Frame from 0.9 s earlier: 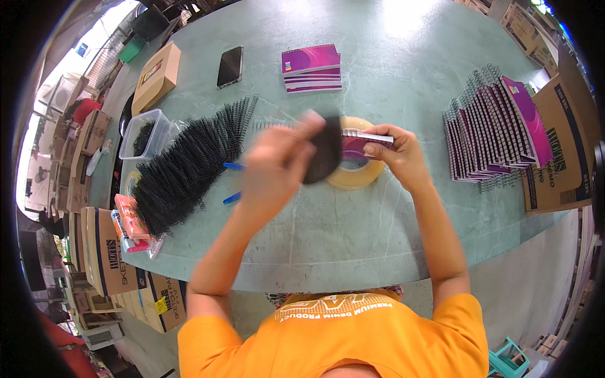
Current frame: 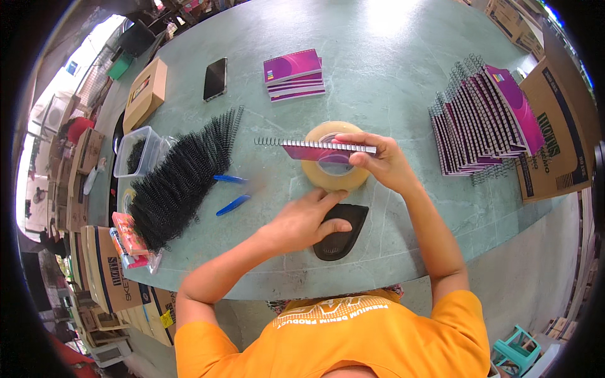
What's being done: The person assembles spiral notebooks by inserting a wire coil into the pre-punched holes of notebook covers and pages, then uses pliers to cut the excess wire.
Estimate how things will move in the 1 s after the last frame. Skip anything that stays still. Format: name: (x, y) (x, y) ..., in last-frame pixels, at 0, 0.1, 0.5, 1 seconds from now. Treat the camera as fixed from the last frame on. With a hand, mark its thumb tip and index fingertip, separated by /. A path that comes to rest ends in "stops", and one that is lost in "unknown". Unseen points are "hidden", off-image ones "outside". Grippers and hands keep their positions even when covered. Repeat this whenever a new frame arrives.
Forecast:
purple spiral notebook with wire coil: (326, 150) (329, 152) (338, 152) (333, 149)
left hand: (342, 223)/(340, 199) (342, 199)/(339, 175) (350, 149)/(345, 133) (373, 162)/(373, 148)
right hand: (346, 157)/(337, 140) (353, 156)/(342, 141) (360, 159)/(356, 138) (364, 160)/(362, 152)

